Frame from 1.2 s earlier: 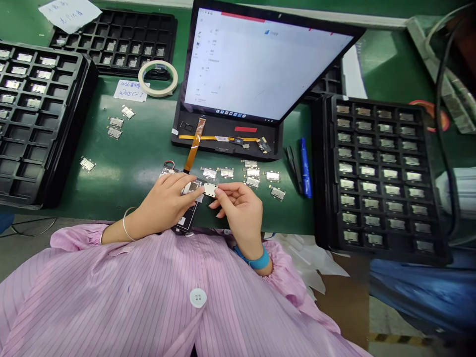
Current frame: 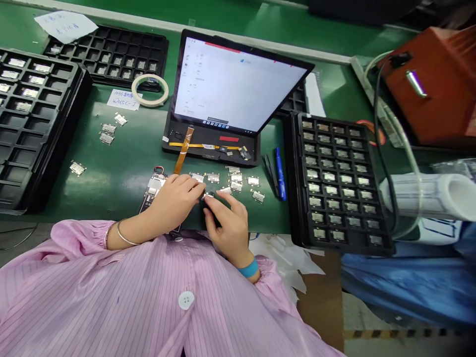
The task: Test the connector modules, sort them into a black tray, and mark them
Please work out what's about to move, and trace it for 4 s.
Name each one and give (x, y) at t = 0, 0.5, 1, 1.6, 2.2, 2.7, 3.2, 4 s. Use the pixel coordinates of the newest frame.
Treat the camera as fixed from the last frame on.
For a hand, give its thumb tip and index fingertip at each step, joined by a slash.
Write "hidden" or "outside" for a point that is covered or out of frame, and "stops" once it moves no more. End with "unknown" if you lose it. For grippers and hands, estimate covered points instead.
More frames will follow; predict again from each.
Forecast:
silver connector module: (205, 195) hidden hidden (202, 192) (195, 189) (196, 192) (200, 205) hidden
left hand: (196, 196)/(203, 190) (202, 203)/(204, 187) (206, 209)/(204, 179) (196, 198)/(199, 183) (185, 203)/(182, 182) (183, 205)/(182, 184) (186, 203)/(189, 199) (191, 189)/(200, 190)
right hand: (210, 209)/(203, 198) (213, 205)/(213, 187) (210, 197)/(208, 181) (211, 200)/(204, 189) (205, 201)/(194, 192) (199, 200)/(199, 184) (197, 209)/(201, 195) (226, 204)/(225, 209)

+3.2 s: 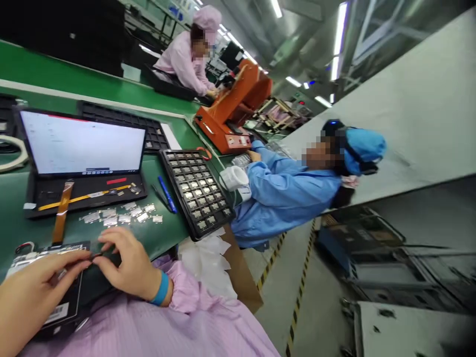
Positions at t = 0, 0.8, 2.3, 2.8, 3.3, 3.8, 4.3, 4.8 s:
silver connector module: (94, 256) hidden (113, 233) stops
silver connector module: outside outside hidden (42, 279) (50, 288) (43, 286) (58, 276) (59, 283)
small black and yellow test card: hidden hidden (83, 261) (74, 272) (74, 276) (76, 273) (78, 270) hidden
left hand: (82, 261)/(88, 254) (82, 243)/(96, 238) outside (60, 266)/(57, 256) (65, 266)/(56, 270) (58, 283)/(68, 257) (63, 267)/(73, 259) (71, 272)/(74, 279)
right hand: (93, 261)/(96, 244) (119, 241)/(122, 245) (84, 263)/(90, 263) (74, 274)/(81, 265) (77, 275)/(82, 262) (83, 268)/(86, 251) (83, 267)/(86, 245) (79, 274)/(79, 249)

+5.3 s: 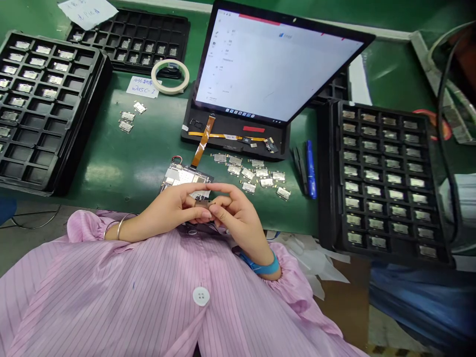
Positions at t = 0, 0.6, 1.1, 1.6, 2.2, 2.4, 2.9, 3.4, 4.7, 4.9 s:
silver connector module: (202, 203) (216, 185) (216, 185) (216, 184) (218, 185) (222, 186) (220, 182) (216, 184) stops
left hand: (213, 212)/(213, 184) (201, 196)/(205, 184) (200, 195)/(205, 184) (201, 195)/(205, 184) (207, 192)/(214, 180) (214, 186)/(219, 179) (217, 185)/(218, 180) (198, 196)/(204, 181) stops
right hand: (210, 201)/(208, 187) (222, 185)/(221, 181) (223, 183)/(220, 178) (222, 184)/(220, 179) (226, 182)/(219, 179) (229, 185)/(223, 177) (223, 185)/(222, 176) (228, 184)/(227, 178) (229, 192)/(211, 184) (228, 192)/(211, 184)

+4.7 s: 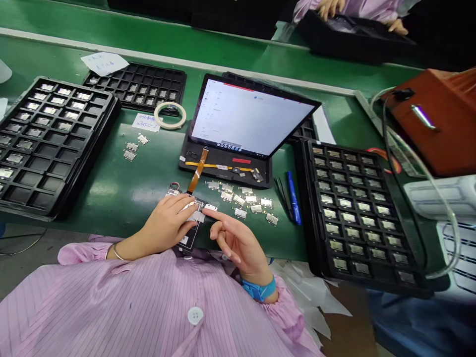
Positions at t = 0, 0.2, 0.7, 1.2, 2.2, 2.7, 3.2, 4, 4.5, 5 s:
silver connector module: (210, 208) (210, 208) (210, 209) (209, 215) (223, 227) (219, 225) (220, 225) (216, 234) (214, 238) (214, 238)
left hand: (193, 220)/(199, 207) (194, 220)/(199, 208) (193, 220)/(199, 208) (201, 220)/(203, 205) (221, 227)/(221, 228) (216, 224)/(217, 224) (212, 222)/(212, 223) (219, 243)/(222, 224) (222, 252)/(223, 233) (223, 251)/(228, 237)
right hand: (222, 219)/(206, 211) (221, 218)/(205, 210) (216, 222)/(199, 216) (211, 223)/(210, 211) (228, 230)/(227, 238) (224, 227)/(225, 240) (227, 227)/(225, 227) (225, 236)/(226, 243) (225, 238)/(226, 245) (219, 239)/(225, 252)

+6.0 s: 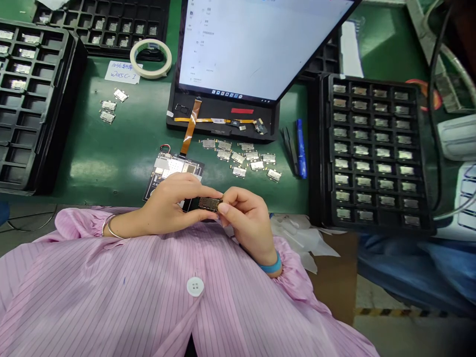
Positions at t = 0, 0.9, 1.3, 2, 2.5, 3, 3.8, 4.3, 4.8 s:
silver connector module: (209, 203) (204, 196) (204, 195) (224, 171) stops
silver connector module: (107, 116) (107, 116) (107, 116) (107, 116) (106, 116) (112, 136) (123, 170) (157, 179) (205, 190)
silver connector module: (109, 105) (109, 105) (109, 105) (109, 105) (109, 105) (117, 127) stops
small black and yellow test card: hidden (236, 195) (237, 193) (246, 187) (232, 176) (232, 183) (222, 191) (222, 193) (215, 194)
left hand: (220, 216)/(222, 199) (217, 209)/(215, 189) (216, 209)/(216, 190) (214, 168)/(220, 139) (104, 125)/(103, 111) (130, 156)/(123, 138) (139, 168)/(134, 167) (203, 180)/(210, 181) (207, 187)/(212, 178)
right hand: (216, 204)/(226, 215) (239, 193)/(244, 206) (239, 191)/(243, 199) (248, 187)/(249, 193) (235, 175)/(238, 186) (233, 183)/(235, 190) (226, 191)/(229, 198) (225, 193)/(227, 201) (219, 194)/(224, 203)

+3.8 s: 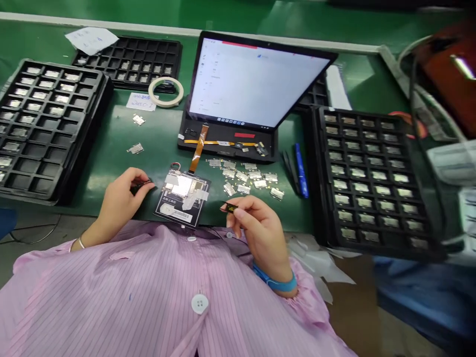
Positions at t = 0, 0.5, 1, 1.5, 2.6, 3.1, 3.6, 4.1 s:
silver connector module: (138, 184) (170, 193) (217, 206) (216, 206) (215, 207) (206, 193) (197, 180) (212, 203)
left hand: (152, 183)/(148, 182) (213, 197)/(219, 198) (217, 203)/(221, 195) (217, 205)/(221, 197) (216, 206)/(214, 202) (211, 184)/(207, 182) (210, 186)/(209, 179) (215, 206)/(216, 200)

